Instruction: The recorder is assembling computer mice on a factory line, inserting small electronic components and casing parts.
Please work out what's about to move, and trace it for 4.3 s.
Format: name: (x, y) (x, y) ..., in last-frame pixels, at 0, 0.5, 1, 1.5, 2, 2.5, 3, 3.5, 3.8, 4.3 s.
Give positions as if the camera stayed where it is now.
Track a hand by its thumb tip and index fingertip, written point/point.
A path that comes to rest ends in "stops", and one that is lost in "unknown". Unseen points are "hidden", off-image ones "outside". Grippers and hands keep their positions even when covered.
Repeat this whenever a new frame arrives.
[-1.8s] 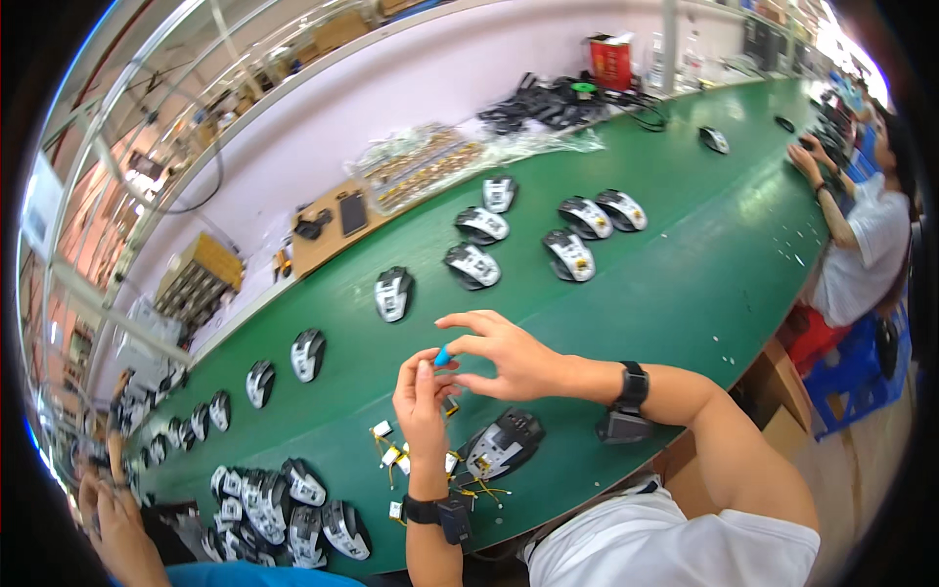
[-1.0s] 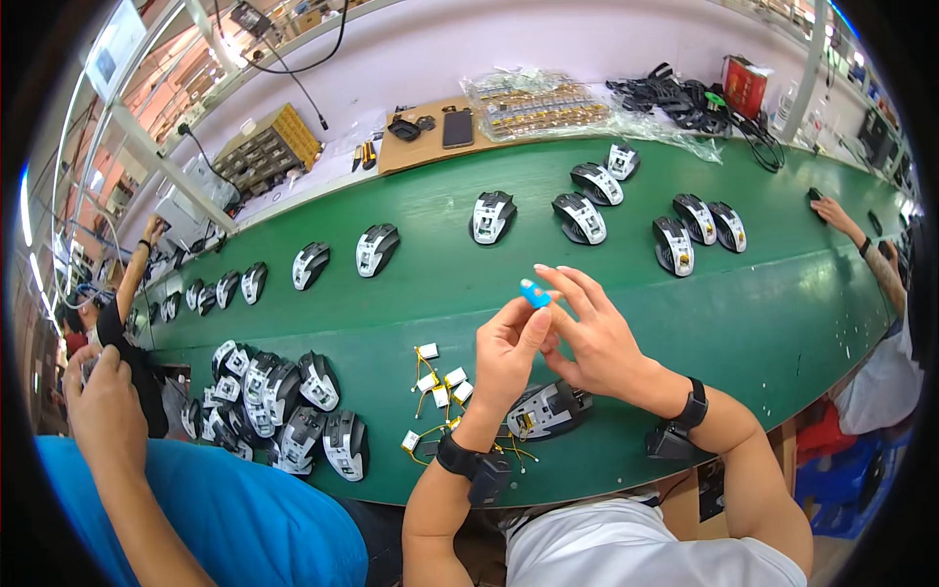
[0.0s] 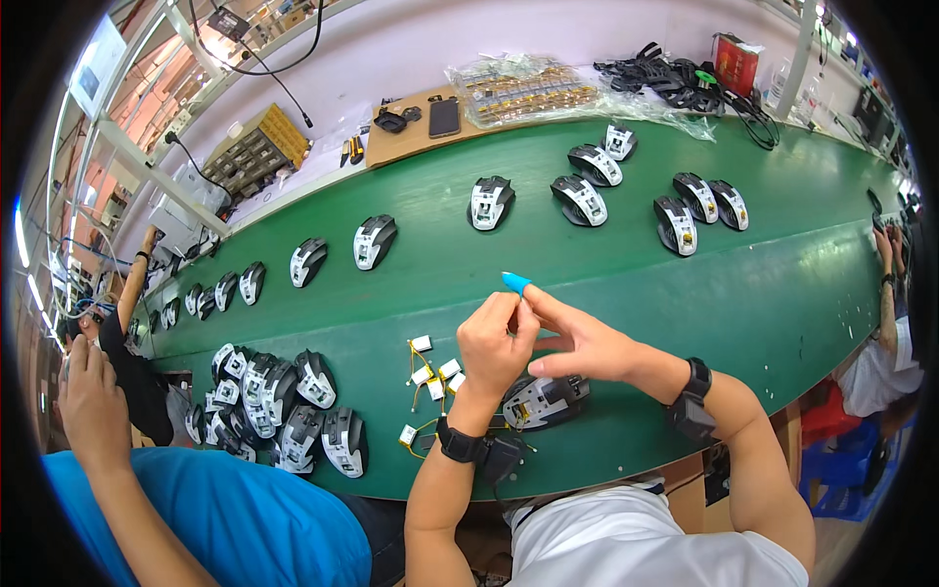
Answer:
black and silver mouse: (619, 142) (619, 142) (623, 145) (640, 137) (460, 299) (550, 353) (552, 322) (576, 338) (574, 339) (509, 316)
small battery with yellow wires: hidden hidden hidden hidden hidden hidden (514, 315) (492, 310) (511, 310) hidden
left hand: (524, 302)/(520, 308) (520, 296)/(521, 286) (513, 311)/(514, 297) (545, 316)/(549, 308) (515, 320)/(471, 252) (589, 379)/(562, 303) (593, 344)/(581, 312) (602, 363)/(595, 334) (608, 366)/(594, 334) (541, 341)/(531, 291)
right hand: (533, 368)/(515, 278) (543, 277)/(540, 212) (606, 140)/(626, 112) (638, 134)/(655, 117) (548, 258)/(542, 218) (484, 383)/(468, 362) (547, 365)/(524, 335) (510, 327)/(498, 300) (526, 323)/(517, 297) (508, 308)/(503, 284)

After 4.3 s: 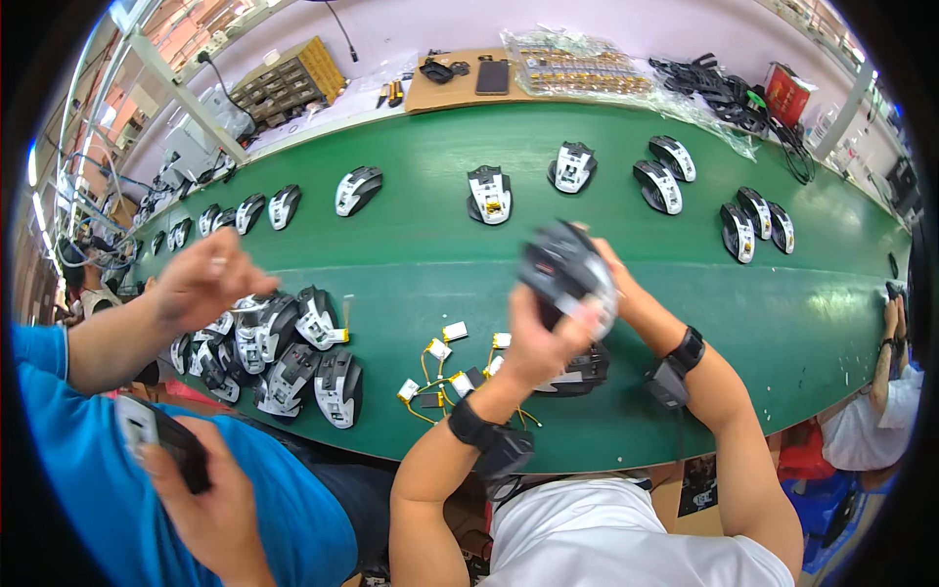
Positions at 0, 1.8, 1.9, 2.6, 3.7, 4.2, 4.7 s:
black and silver mouse: (569, 279) (527, 263) (525, 262) (543, 270) (569, 262) (539, 271) (538, 274)
left hand: (587, 313)/(583, 260) (493, 236)/(529, 236) (492, 237)/(527, 236) (528, 234)/(541, 229) (502, 243)/(544, 239) (501, 246)/(528, 245) (524, 235)/(540, 232)
right hand: (550, 275)/(548, 249) (564, 299)/(569, 288) (563, 298)/(566, 287) (586, 296)/(589, 283) (577, 315)/(576, 299) (571, 311)/(576, 296) (562, 319)/(594, 308)

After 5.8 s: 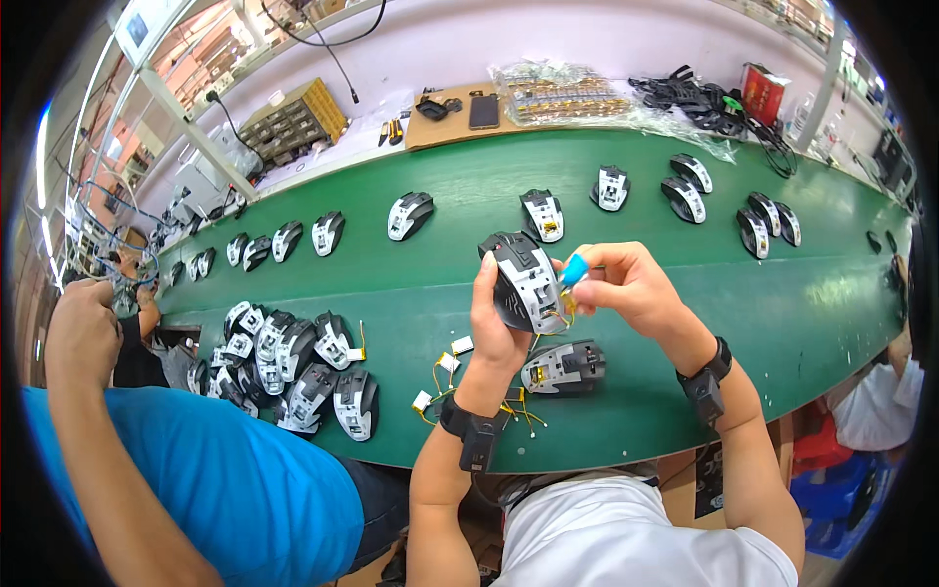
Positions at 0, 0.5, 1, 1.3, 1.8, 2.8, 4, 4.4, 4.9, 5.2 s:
black and silver mouse: (524, 283) (517, 323) (562, 365) (596, 378) (603, 379) (575, 352) (660, 227) (693, 218) (681, 228) (686, 231)
small battery with yellow wires: (566, 301) (563, 378) (590, 434) (621, 435) (632, 420) (628, 366) (680, 244) (686, 245) (692, 246) (696, 247)
left hand: (481, 255)/(534, 251) (476, 312)/(528, 293) (523, 351)/(575, 339) (567, 359)/(617, 354) (589, 354)/(633, 353) (547, 360)/(570, 309) (591, 375)/(594, 341) (589, 375)/(591, 359) (629, 360)/(631, 352) (617, 386)/(614, 385)
right hand: (573, 291)/(563, 279) (571, 376)/(587, 366) (612, 433)/(614, 429) (628, 436)/(643, 430) (640, 436)/(656, 425) (627, 401)/(638, 389) (666, 263)/(685, 223) (658, 303)/(668, 269) (680, 270)/(681, 225) (688, 229)/(689, 229)

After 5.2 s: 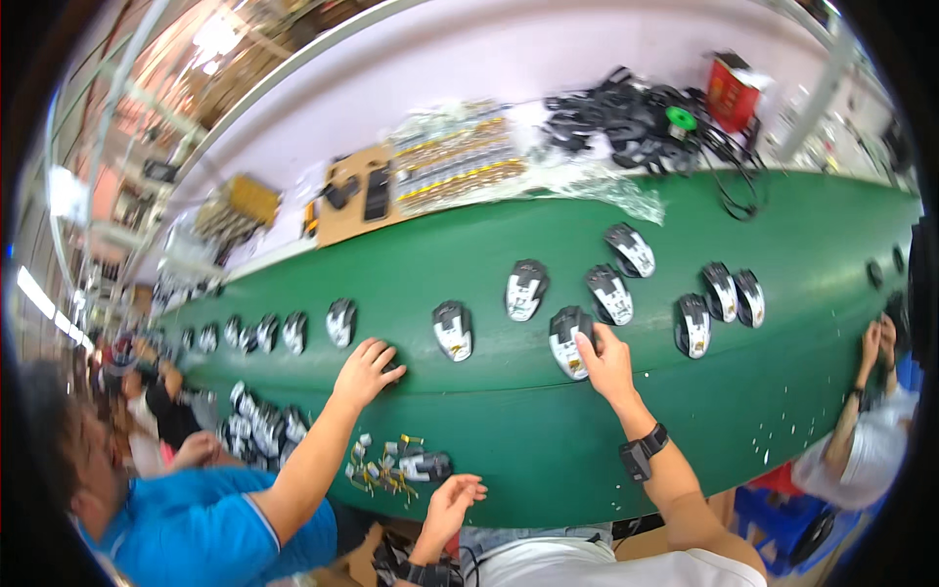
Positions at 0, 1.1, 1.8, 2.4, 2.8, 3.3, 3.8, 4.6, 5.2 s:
black and silver mouse: (572, 342) (601, 335) stops
small battery with yellow wires: (577, 364) (608, 350) stops
small black device with strap: (337, 194) (333, 197) (379, 311) (463, 469) (467, 471) (493, 464) (520, 456) (514, 473) (590, 444)
left hand: (473, 487)/(478, 480) (347, 219)/(335, 205) (369, 250)/(360, 230) (471, 504)/(473, 496) (471, 507)/(476, 500) (528, 484)/(520, 470) (557, 456)/(550, 440) (547, 445)/(555, 452) (613, 404)/(614, 415)
right hand: (575, 340)/(588, 325) (608, 406)/(617, 377) (581, 386)/(595, 369) (573, 523)/(565, 520) (611, 496)/(605, 489) (635, 501)/(630, 499) (648, 520)/(643, 522) (567, 447)/(578, 440) (610, 433)/(615, 417)

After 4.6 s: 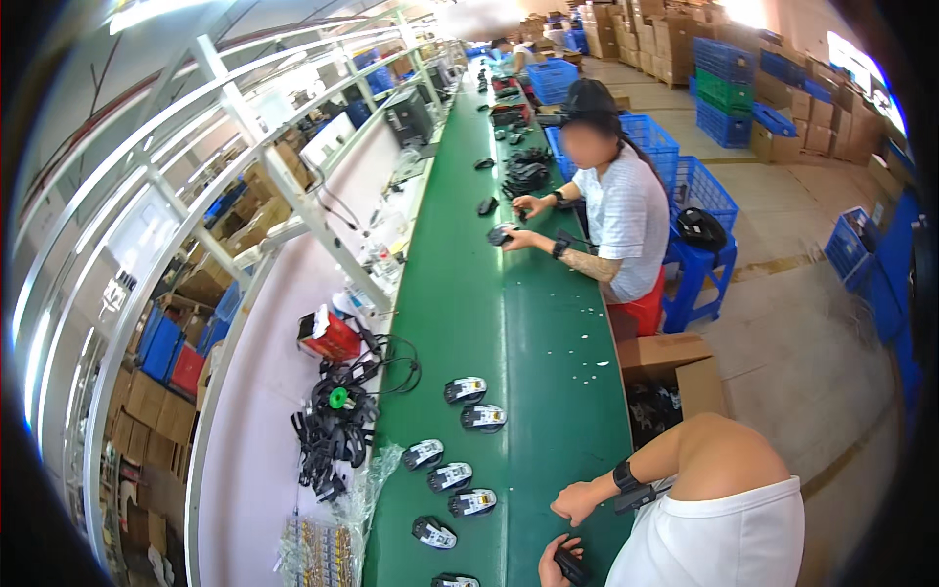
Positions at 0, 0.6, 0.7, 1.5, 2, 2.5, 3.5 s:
black and silver mouse: (434, 533) (434, 533) (434, 533) (437, 519) (438, 510) (647, 363) hidden
black and silver mouse: (423, 453) (423, 453) (423, 453) (418, 439) (428, 455) (655, 329) hidden
small black device with strap: (572, 566) (548, 523) (547, 497) (457, 555) (480, 530) (677, 382) (716, 414)
left hand: (557, 541)/(568, 533) (525, 493)/(536, 492) (521, 466)/(528, 467) (445, 510)/(426, 533) (439, 507)/(441, 511) (652, 364)/(649, 369) (686, 417)/(688, 414)
right hand: (572, 522)/(568, 513) (556, 492)/(547, 487) (547, 452)/(540, 448) (431, 446)/(413, 433) (447, 467)/(417, 442) (670, 337)/(644, 325) (712, 391)/(705, 399)

